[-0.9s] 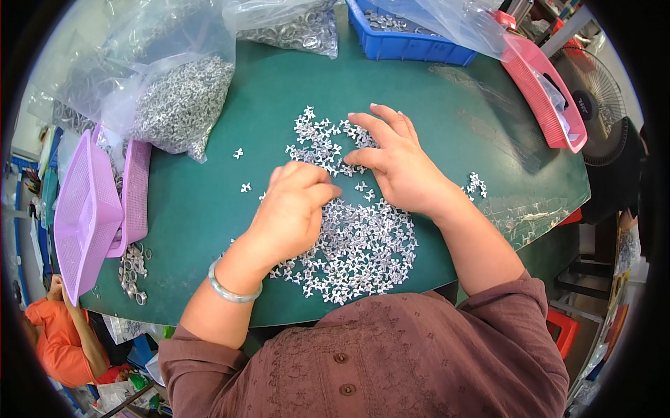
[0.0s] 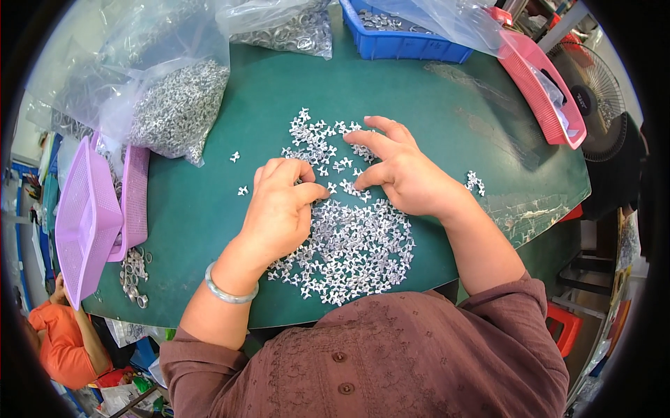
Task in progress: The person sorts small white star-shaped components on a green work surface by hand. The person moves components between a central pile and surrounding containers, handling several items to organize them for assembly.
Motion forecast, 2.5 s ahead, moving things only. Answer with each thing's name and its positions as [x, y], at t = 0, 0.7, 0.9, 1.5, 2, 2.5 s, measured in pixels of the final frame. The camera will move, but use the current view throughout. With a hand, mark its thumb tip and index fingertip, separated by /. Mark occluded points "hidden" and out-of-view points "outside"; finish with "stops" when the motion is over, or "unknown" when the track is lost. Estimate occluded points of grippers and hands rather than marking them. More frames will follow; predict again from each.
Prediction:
small white star-shaped component: [322, 169] [322, 169] [323, 172] [326, 175] [329, 182] hidden
left hand: [297, 201]/[323, 194] [299, 201]/[324, 196] [293, 192]/[316, 180] [292, 191]/[317, 176] [295, 195]/[322, 183] [312, 196]/[341, 182]
right hand: [380, 180]/[364, 186] [387, 171]/[364, 173] [378, 166]/[354, 165] [366, 165]/[348, 160] [372, 169]/[343, 166] [387, 156]/[363, 152]

